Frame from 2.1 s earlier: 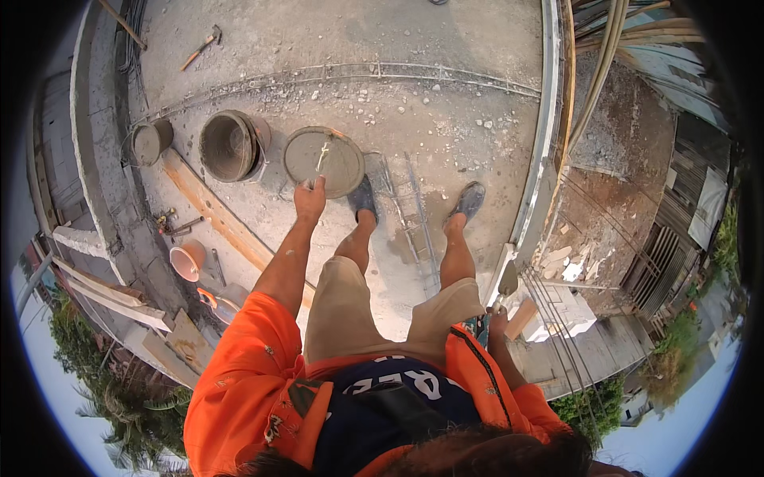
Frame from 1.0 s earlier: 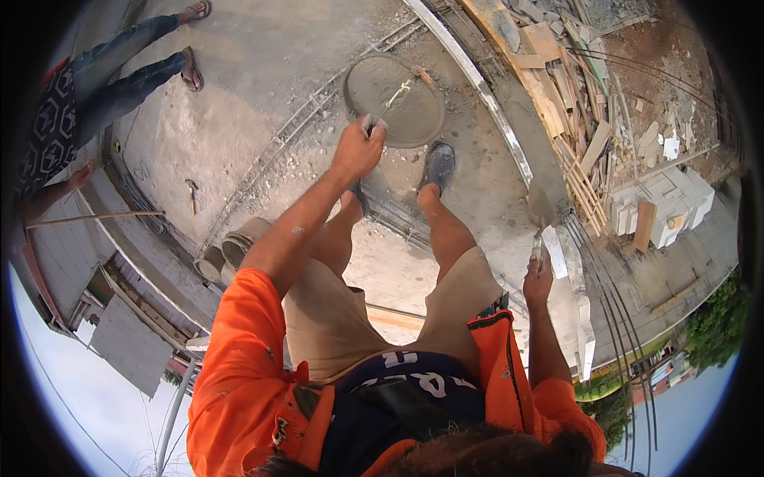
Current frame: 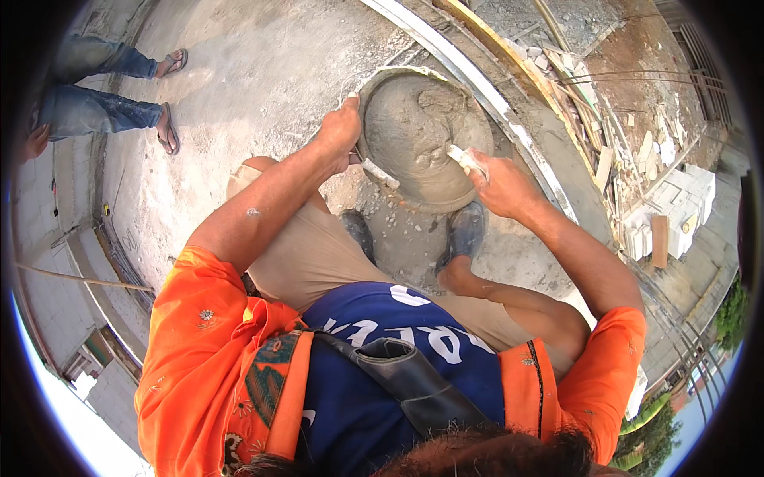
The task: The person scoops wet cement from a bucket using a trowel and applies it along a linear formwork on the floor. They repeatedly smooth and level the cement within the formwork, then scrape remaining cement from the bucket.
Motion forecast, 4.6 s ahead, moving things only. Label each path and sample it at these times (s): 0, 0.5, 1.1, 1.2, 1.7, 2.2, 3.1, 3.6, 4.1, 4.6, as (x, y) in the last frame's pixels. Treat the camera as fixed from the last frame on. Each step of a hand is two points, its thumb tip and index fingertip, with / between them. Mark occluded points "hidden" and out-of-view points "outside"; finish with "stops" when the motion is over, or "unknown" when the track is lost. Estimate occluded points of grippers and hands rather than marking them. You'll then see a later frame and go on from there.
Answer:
cement bucket with white handle grip: (424, 138) (423, 138) (435, 137) (440, 139) (441, 140) (435, 139) (446, 142) stops
trowel with pale handle: (442, 143) (463, 162) (531, 86) (526, 111) (458, 181) (556, 101) (455, 156) (532, 100) (522, 120) (450, 164)
left hand: (357, 93)/(365, 119) (362, 96)/(379, 118) (376, 111)/(383, 120) (385, 110)/(388, 122) (390, 113)/(393, 124) (365, 113)/(372, 120) (402, 116)/(402, 125) (387, 114)/(391, 123) (394, 113)/(395, 124) (399, 117)/(399, 123)
right hand: (473, 171)/(472, 155) (503, 186)/(488, 173) (541, 135)/(548, 112) (548, 167)/(551, 141) (492, 206)/(483, 194) (563, 151)/(577, 124) (483, 184)/(480, 166) (551, 152)/(556, 126) (547, 169)/(554, 143) (481, 191)/(477, 172)

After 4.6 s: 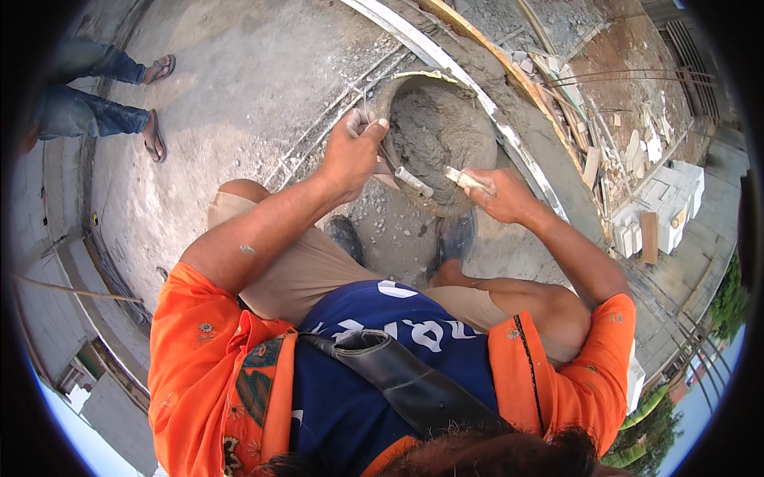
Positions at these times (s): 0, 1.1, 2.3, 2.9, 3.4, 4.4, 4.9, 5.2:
cement bucket with white handle grip: (432, 143) (434, 142) (433, 142) (403, 144) stops
trowel with pale handle: (438, 167) (526, 107) (481, 167) (559, 135) (506, 103) (487, 81) (527, 91) (532, 94)
left hand: (386, 120)/(386, 126) (378, 118)/(378, 127) (376, 123)/(376, 130) (335, 127)/(335, 129) (341, 123)/(340, 128) (341, 130)/(334, 136) (348, 136)/(330, 139) (348, 136)/(328, 141)
right hand: (470, 193)/(466, 174) (544, 130)/(545, 137) (509, 198)/(503, 185) (556, 165)/(565, 159) (507, 115)/(495, 124) (489, 97)/(484, 110) (556, 111)/(556, 96) (563, 102)/(559, 89)

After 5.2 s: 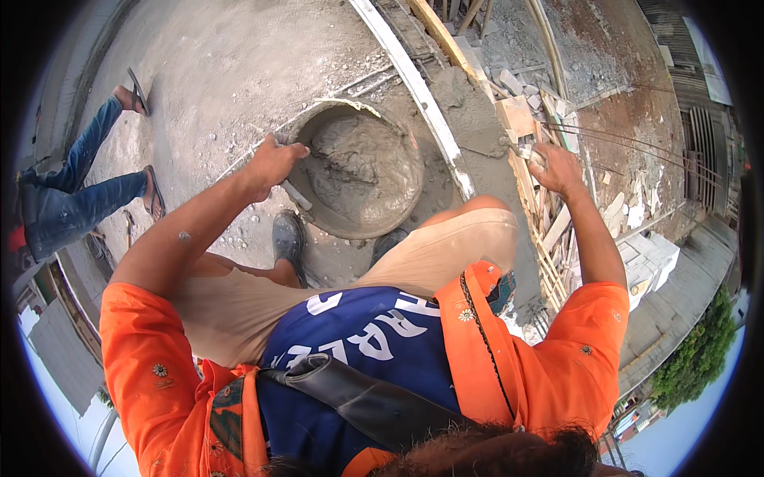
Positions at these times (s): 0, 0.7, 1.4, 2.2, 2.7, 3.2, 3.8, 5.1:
cement bucket with white handle grip: (353, 169) (351, 167) (351, 168) (349, 171) (352, 170) (376, 170) (373, 161) (385, 162)
trowel with pale handle: (505, 144) (488, 115) (477, 94) (489, 145) (470, 124) (427, 149) (407, 181) (392, 192)
left hand: (304, 149)/(289, 145) (307, 147)/(289, 142) (306, 152)/(288, 144) (283, 168)/(283, 140) (294, 165)/(294, 137) (345, 157)/(346, 133) (330, 141)/(333, 121) (361, 132)/(360, 130)
right hand: (533, 161)/(535, 146) (528, 122)/(526, 105) (495, 108)/(510, 103) (480, 163)/(480, 172) (481, 147)/(493, 140) (439, 179)/(449, 164) (422, 210)/(426, 198) (408, 216)/(410, 199)

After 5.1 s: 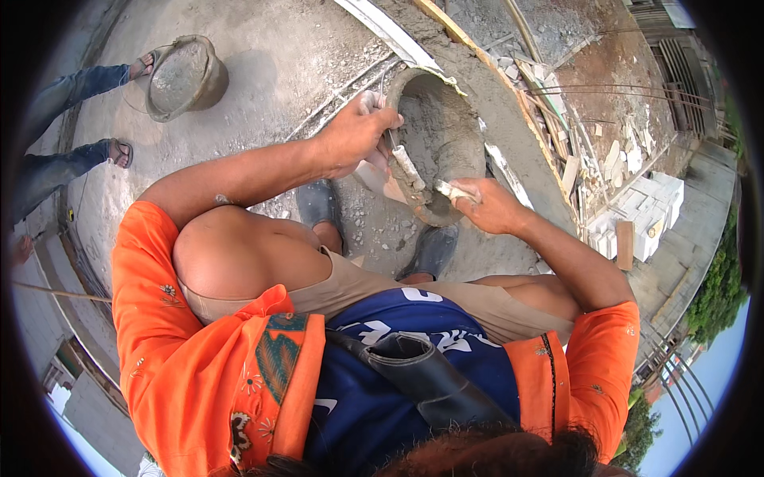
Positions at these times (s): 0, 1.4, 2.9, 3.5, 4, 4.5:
cement bucket with white handle grip: (430, 147) (396, 153) (431, 147) (407, 147) (400, 150) (435, 148)
trowel with pale handle: (433, 181) (459, 71) (443, 172) (459, 34) (473, 51) (479, 130)
left hand: (399, 119)/(393, 118) (330, 134)/(330, 131) (401, 128)/(391, 120) (350, 133)/(349, 124) (343, 137)/(340, 129) (402, 131)/(393, 124)
right hand: (457, 202)/(452, 185) (496, 103)/(492, 80) (466, 190)/(459, 173) (477, 71)/(482, 50) (497, 61)/(499, 65) (509, 170)/(512, 151)

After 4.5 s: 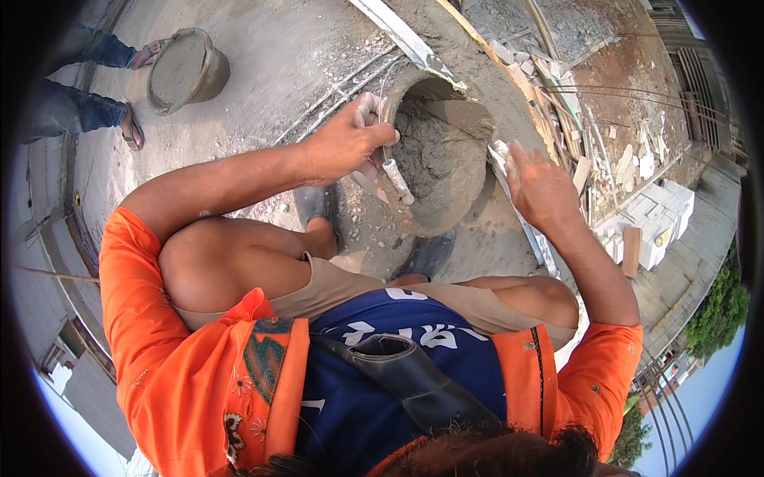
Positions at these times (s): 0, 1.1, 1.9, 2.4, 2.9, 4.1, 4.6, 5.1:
cement bucket with white handle grip: (432, 153) (389, 154) (389, 152) (388, 152) (390, 156) stops
trowel with pale handle: (485, 134) (514, 51) (483, 28) outside (504, 60) (433, 12) (451, 38) (506, 90)
left hand: (397, 134)/(390, 125) (326, 140)/(325, 132) (328, 148)/(326, 136) (327, 148)/(328, 138) (325, 150)/(328, 139) (329, 142)/(328, 134) stops
right hand: (512, 178)/(518, 158) (532, 91)/(536, 72) (527, 32)/(516, 15) outside (524, 81)/(529, 72) (429, 43)/(443, 38) (467, 49)/(469, 50) (523, 111)/(526, 101)

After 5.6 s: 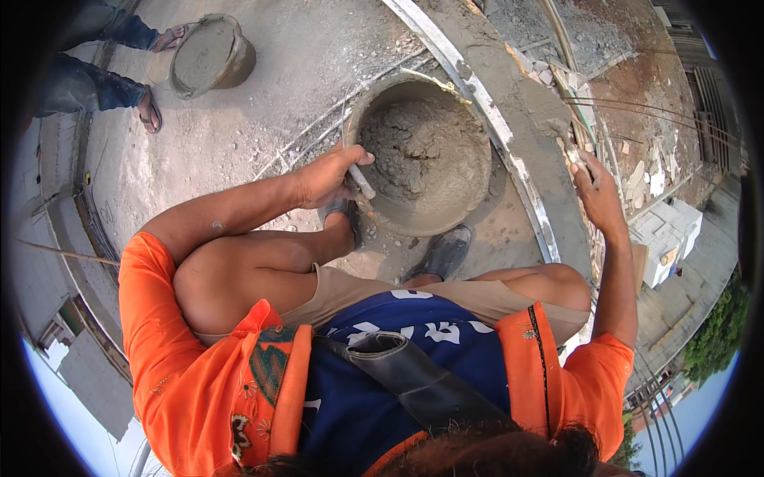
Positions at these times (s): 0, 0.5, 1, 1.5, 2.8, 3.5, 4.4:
cement bucket with white handle grip: (418, 155) (450, 169) (423, 153) (408, 154) (314, 27) (302, 15) (303, 10)
trowel with pale handle: (561, 135) (464, 164) (462, 184) outside (365, 24) (363, 18) (449, 15)
left hand: (368, 153)/(375, 164) (429, 171)/(405, 120) (375, 150)/(379, 143) (370, 175)/(371, 151) (284, 41)/(284, 19) (274, 27)/(267, 25) (271, 20)/(265, 20)
right hand: (571, 165)/(571, 153) (476, 187)/(480, 168) (486, 207)/(482, 191) (478, 29)/(479, 16) (385, 35)/(394, 31) (386, 23)/(391, 20) (473, 24)/(475, 34)

